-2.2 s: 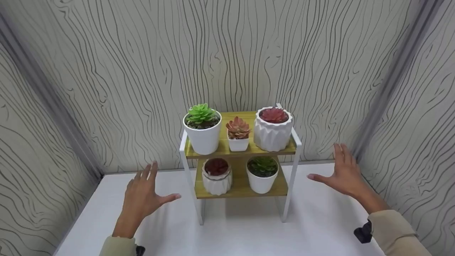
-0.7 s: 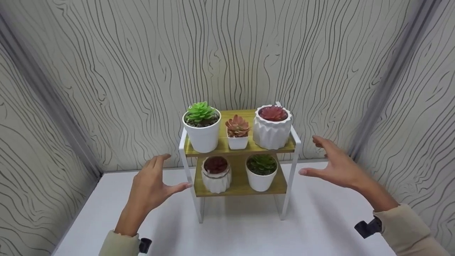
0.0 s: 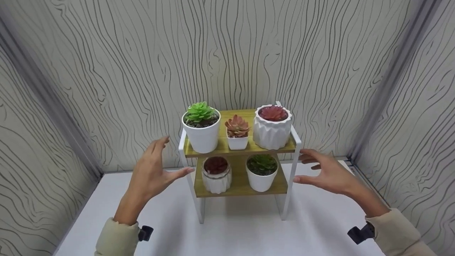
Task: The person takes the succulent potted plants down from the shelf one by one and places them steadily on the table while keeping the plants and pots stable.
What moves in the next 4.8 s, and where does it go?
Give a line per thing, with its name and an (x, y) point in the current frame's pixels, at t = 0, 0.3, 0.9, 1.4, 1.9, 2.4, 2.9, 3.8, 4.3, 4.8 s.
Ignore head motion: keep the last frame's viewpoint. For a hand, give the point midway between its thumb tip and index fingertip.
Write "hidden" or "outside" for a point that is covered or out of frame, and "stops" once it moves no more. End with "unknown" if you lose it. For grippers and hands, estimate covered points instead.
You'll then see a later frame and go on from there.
left hand: (186, 159) (188, 155) (192, 144) (195, 135) (201, 134) (205, 132) (209, 130) (219, 133) stops
right hand: (301, 170) (297, 177) (294, 182) (293, 179) (294, 176) stops

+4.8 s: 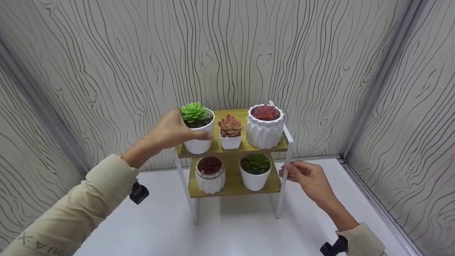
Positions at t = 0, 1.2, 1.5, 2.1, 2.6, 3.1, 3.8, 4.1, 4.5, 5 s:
bright green succulent in round white pot: (197, 128) (195, 140) (196, 142) (201, 153) (207, 165) (207, 175) (199, 184) (199, 190) (200, 193) (199, 197)
left hand: (211, 134) (207, 145) (209, 148) (211, 156) (217, 169) (219, 181) (212, 190) (211, 196) (213, 200) (211, 203)

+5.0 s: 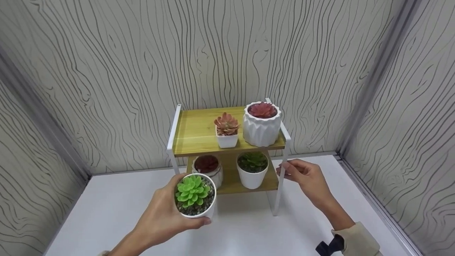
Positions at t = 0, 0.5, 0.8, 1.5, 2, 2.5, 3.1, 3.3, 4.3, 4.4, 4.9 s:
bright green succulent in round white pot: (196, 196) (192, 199) (190, 201) (185, 203) (179, 204) (173, 203) (167, 201) (165, 201) (162, 194) (162, 193) (162, 190)
left hand: (208, 202) (204, 205) (202, 207) (197, 209) (191, 209) (185, 210) (178, 206) (176, 205) (170, 197) stops

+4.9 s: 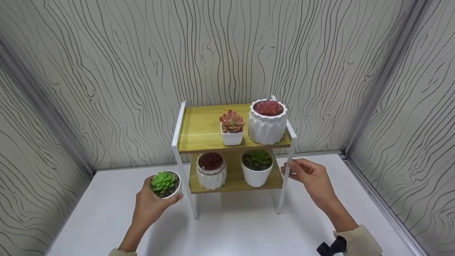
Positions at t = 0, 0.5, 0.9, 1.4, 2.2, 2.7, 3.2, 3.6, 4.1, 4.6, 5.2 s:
bright green succulent in round white pot: (166, 186) (167, 187) (168, 185) (171, 185) (170, 190) (173, 187) stops

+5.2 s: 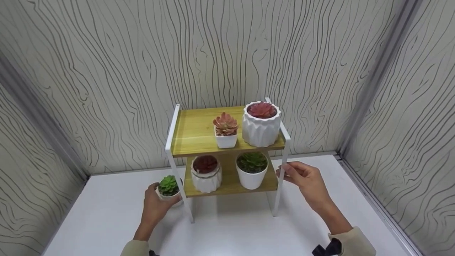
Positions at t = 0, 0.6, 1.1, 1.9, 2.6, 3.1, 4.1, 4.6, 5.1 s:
left hand: (175, 195) (173, 197) (176, 199) (184, 203) (196, 193) (212, 184) (225, 149) (229, 139) (232, 138)

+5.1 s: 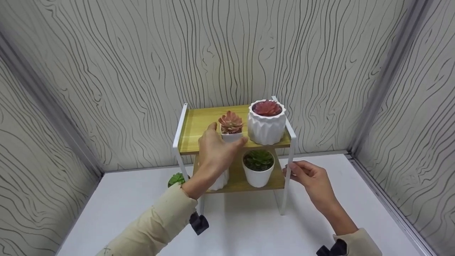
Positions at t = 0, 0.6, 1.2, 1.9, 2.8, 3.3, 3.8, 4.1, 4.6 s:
pink succulent in small square white pot: (231, 129) (231, 129) (231, 128) (232, 128) (225, 130) (223, 136) (225, 154) (225, 164) (221, 181)
left hand: (237, 136) (244, 135) (245, 135) (245, 136) (240, 140) (239, 145) (243, 166) (244, 176) (239, 188)

